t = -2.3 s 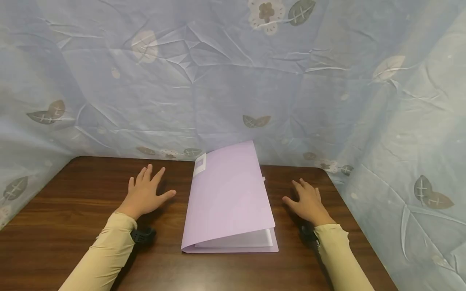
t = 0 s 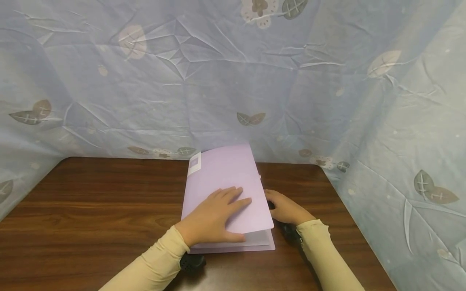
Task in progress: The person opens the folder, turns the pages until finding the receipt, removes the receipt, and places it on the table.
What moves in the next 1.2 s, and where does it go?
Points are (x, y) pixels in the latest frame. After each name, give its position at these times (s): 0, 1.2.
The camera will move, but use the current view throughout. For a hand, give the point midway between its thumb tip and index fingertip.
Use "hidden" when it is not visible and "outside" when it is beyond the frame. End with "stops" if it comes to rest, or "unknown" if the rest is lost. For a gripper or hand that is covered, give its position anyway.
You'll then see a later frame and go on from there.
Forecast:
light purple folder: (224, 200) (213, 203)
left hand: (247, 217) (207, 191)

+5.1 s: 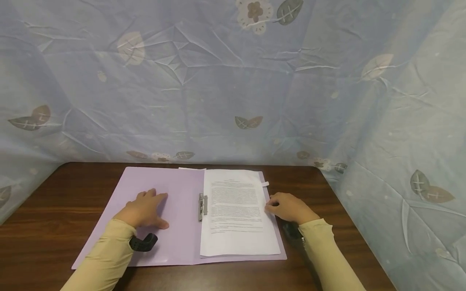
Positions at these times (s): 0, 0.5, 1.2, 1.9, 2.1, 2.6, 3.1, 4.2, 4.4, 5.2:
right hand: (266, 208) (268, 189) (255, 181) (255, 181) (256, 182) (258, 181) (260, 184) (263, 193) (264, 193) (270, 192)

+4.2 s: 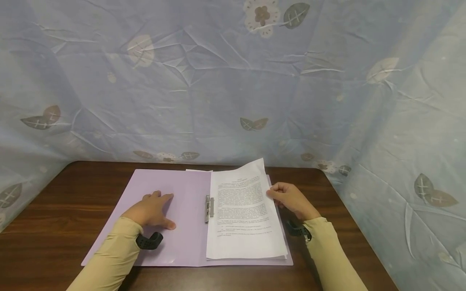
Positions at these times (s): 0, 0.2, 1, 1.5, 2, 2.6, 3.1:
light purple folder: (196, 217) (196, 217) (196, 217) (206, 215) stops
white printed page: (242, 209) (243, 209) (246, 209) (253, 207) (255, 207) (253, 202) (237, 194)
right hand: (267, 194) (268, 194) (274, 194) (279, 192) (281, 192) (278, 182) (246, 161)

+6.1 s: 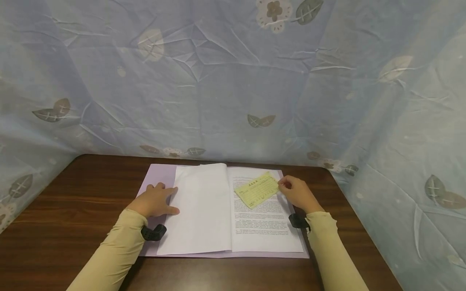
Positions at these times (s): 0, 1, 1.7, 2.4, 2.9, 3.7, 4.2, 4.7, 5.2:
yellow receipt: (258, 190) (255, 195) (254, 197) (253, 199) (251, 199) (249, 201) (248, 202) (263, 190) (290, 188)
right hand: (278, 184) (275, 193) (275, 197) (274, 197) (272, 196) (270, 191) (267, 192) (282, 178) (307, 180)

